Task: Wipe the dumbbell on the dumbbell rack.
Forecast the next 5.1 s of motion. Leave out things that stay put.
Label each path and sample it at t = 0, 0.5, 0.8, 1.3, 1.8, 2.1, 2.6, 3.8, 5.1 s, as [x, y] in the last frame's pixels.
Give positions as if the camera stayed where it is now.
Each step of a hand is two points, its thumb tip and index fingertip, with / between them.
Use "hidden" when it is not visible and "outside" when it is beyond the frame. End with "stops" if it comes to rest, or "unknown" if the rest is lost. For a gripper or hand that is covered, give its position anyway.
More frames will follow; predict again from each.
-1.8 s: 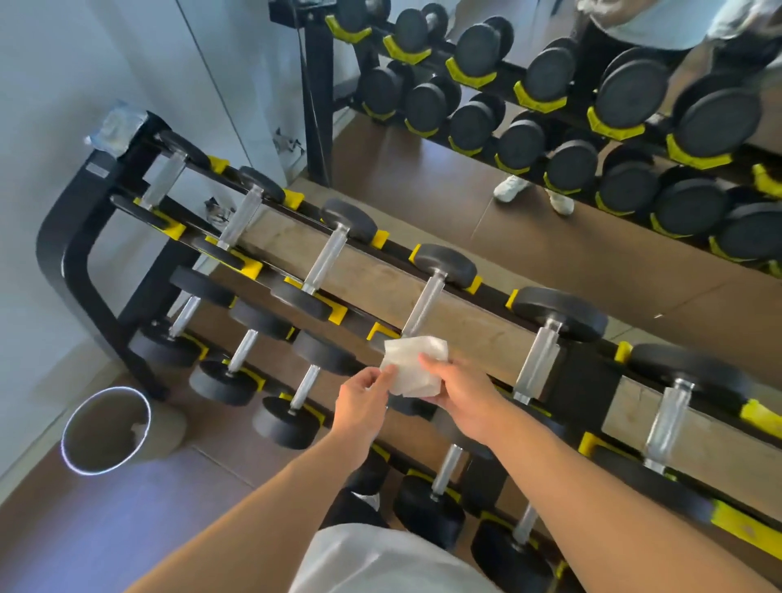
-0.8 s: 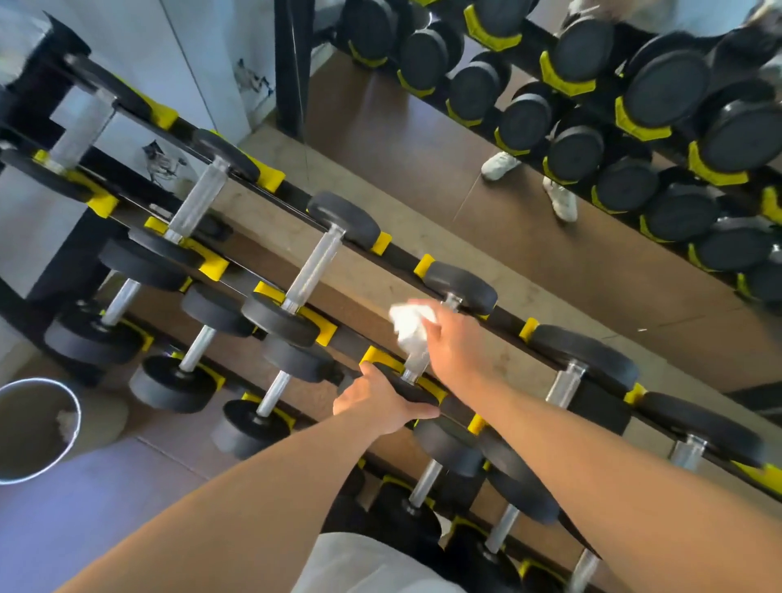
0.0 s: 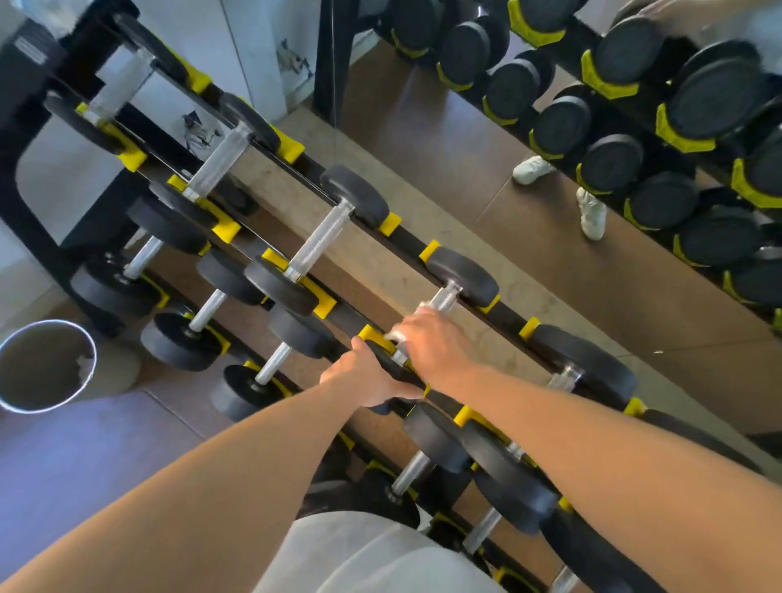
white cleaning wipe: [398, 334] [400, 329] [413, 289] [429, 282] [414, 283] [406, 346] [439, 323] [428, 341] [433, 358]
left hand: [425, 390]/[357, 338] [422, 386]/[357, 338] [424, 387]/[355, 336] [426, 386]/[357, 335] [423, 385]/[356, 337] [424, 385]/[363, 342] [424, 383]/[354, 335] [423, 384]/[350, 331] [396, 394]/[352, 366]
right hand: [409, 337]/[401, 342] [402, 338]/[391, 336] [433, 298]/[411, 276] [445, 290]/[432, 267] [430, 293]/[417, 273] [407, 361]/[391, 357] [436, 334]/[436, 336] [438, 336]/[430, 335] [455, 341]/[449, 342]

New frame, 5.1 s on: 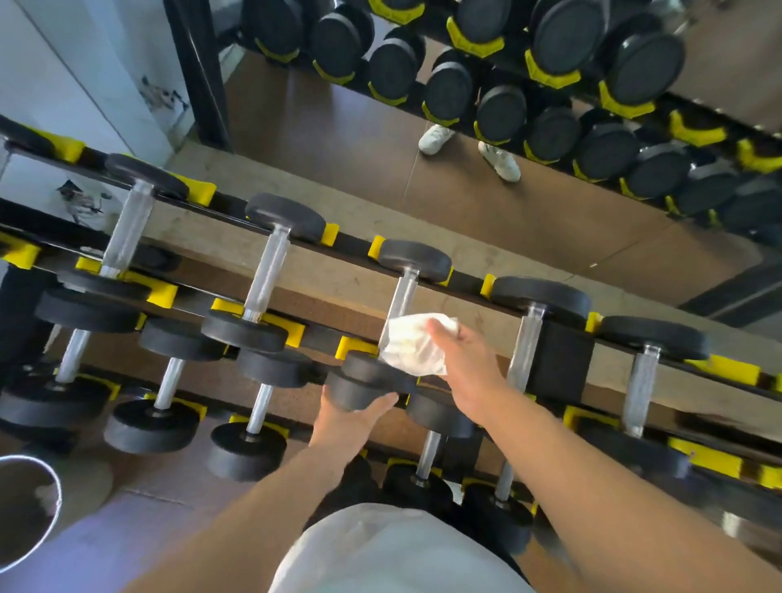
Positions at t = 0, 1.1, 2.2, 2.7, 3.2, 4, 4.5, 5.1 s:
white cleaning wipe: [415, 344] [631, 480] [566, 427] [524, 359] [521, 329] [497, 381] [506, 382] [498, 319]
left hand: [395, 390]/[343, 380] [591, 459]/[594, 475] [511, 426]/[469, 401] [564, 427]/[462, 400] [566, 414]/[469, 399] [568, 415]/[469, 400] [548, 424]/[468, 413] [568, 414]/[463, 398]
right hand: [430, 321]/[424, 324] [640, 543]/[628, 437] [566, 408]/[564, 423] [527, 399]/[514, 393] [524, 368]/[509, 364] [495, 356]/[490, 364] [515, 365]/[507, 368] [516, 342]/[503, 322]

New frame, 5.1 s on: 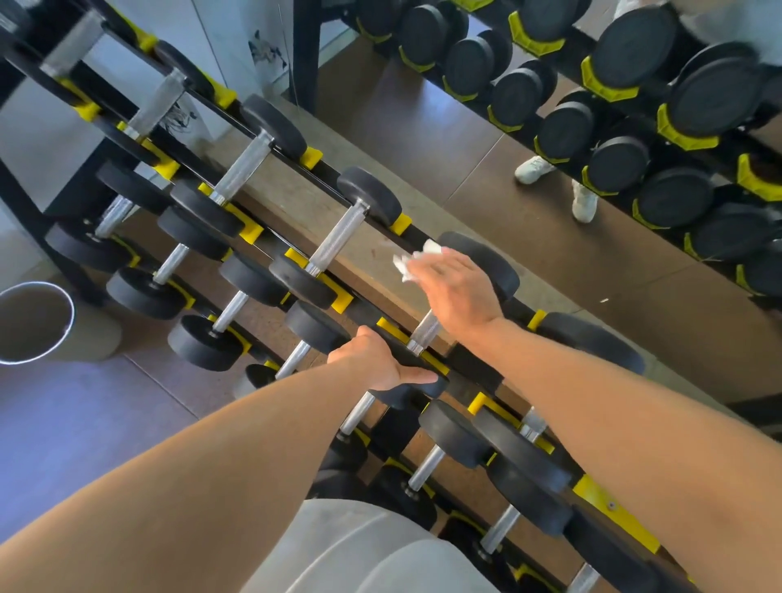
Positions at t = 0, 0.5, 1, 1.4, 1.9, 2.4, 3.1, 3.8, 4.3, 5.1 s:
white cleaning wipe: [413, 259] [415, 265] [474, 361] [438, 345] [443, 348] [440, 350] [477, 310] [460, 360] [553, 466] [594, 517]
left hand: [441, 366]/[366, 332] [441, 362]/[365, 329] [438, 363]/[370, 329] [432, 354]/[373, 342] [436, 364]/[366, 328] [435, 369]/[368, 331] [431, 374]/[363, 333] [392, 417]/[363, 391] [559, 468]/[538, 459] [629, 515]/[581, 508]
right hand: [424, 288]/[416, 265] [420, 283]/[413, 268] [481, 341]/[488, 350] [447, 346]/[445, 344] [454, 357]/[446, 358] [456, 355]/[449, 363] [482, 322]/[482, 319] [472, 368]/[470, 353] [575, 461]/[556, 453] [616, 511]/[599, 510]

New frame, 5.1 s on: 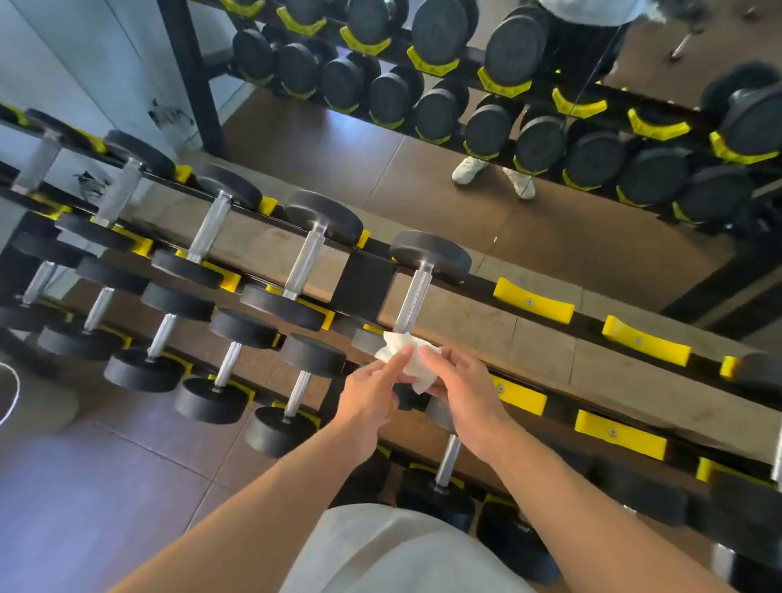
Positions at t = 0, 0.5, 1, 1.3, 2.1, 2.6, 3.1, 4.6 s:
white cleaning wipe: [409, 358] [397, 352] [382, 333] [389, 277] [390, 322] [382, 323] [387, 307] [446, 323]
left hand: [414, 338]/[414, 364] [393, 337]/[394, 340] [379, 313]/[383, 334] [417, 344]/[347, 323] [424, 351]/[367, 342] [422, 351]/[365, 339] [425, 346]/[355, 335] [422, 349]/[355, 340]
right hand: [421, 347]/[417, 355] [392, 359]/[398, 340] [393, 348]/[382, 315] [416, 294]/[392, 270] [393, 344]/[392, 334] [385, 329]/[382, 328] [412, 312]/[391, 297] [461, 299]/[454, 309]

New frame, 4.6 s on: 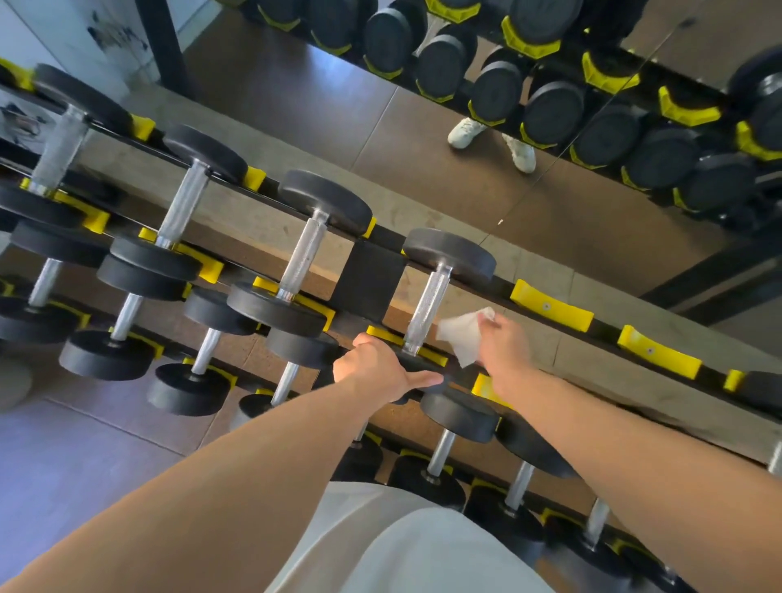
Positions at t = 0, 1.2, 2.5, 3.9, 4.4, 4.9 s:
white cleaning wipe: [463, 334] [421, 310] [392, 329] [421, 316] [430, 361] [420, 308]
right hand: [484, 310]/[472, 318] [404, 314]/[434, 293] [389, 308]/[390, 315] [404, 316]/[411, 317] [388, 341]/[403, 350] [398, 252]/[401, 273]

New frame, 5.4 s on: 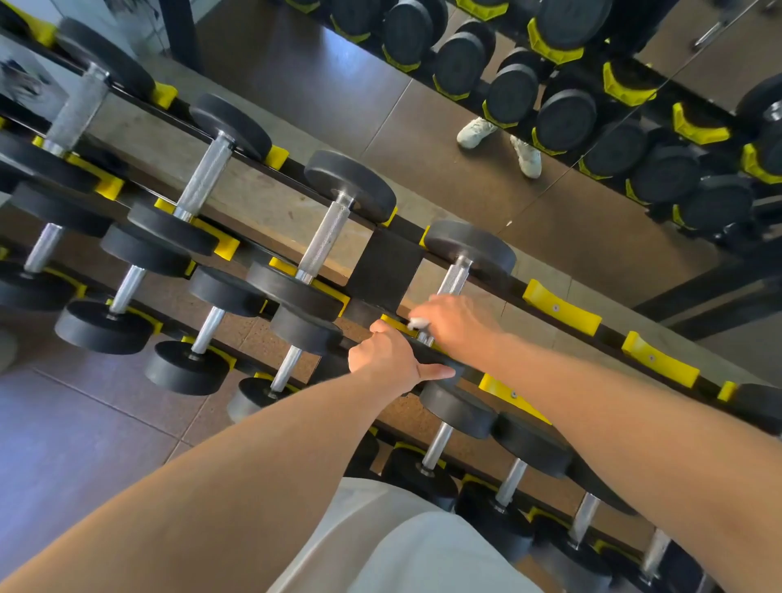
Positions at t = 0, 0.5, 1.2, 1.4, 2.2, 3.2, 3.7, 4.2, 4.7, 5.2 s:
white cleaning wipe: [419, 324] [411, 312] [458, 299] [454, 334] [485, 356] outside [718, 574] outside outside [770, 464]
left hand: [453, 367]/[376, 327] [454, 365]/[374, 326] [452, 371]/[373, 329] [451, 371]/[373, 331] [417, 394]/[370, 345] outside [687, 551]/[695, 555] [779, 539]/[723, 494] outside/[722, 513] outside/[714, 498]
right hand: [422, 325]/[419, 326] [429, 307]/[425, 304] [455, 307]/[450, 312] [460, 328]/[453, 329] [491, 353]/[495, 348] outside/[644, 580] [737, 573]/[717, 562] outside outside/[770, 477] outside/[765, 471]

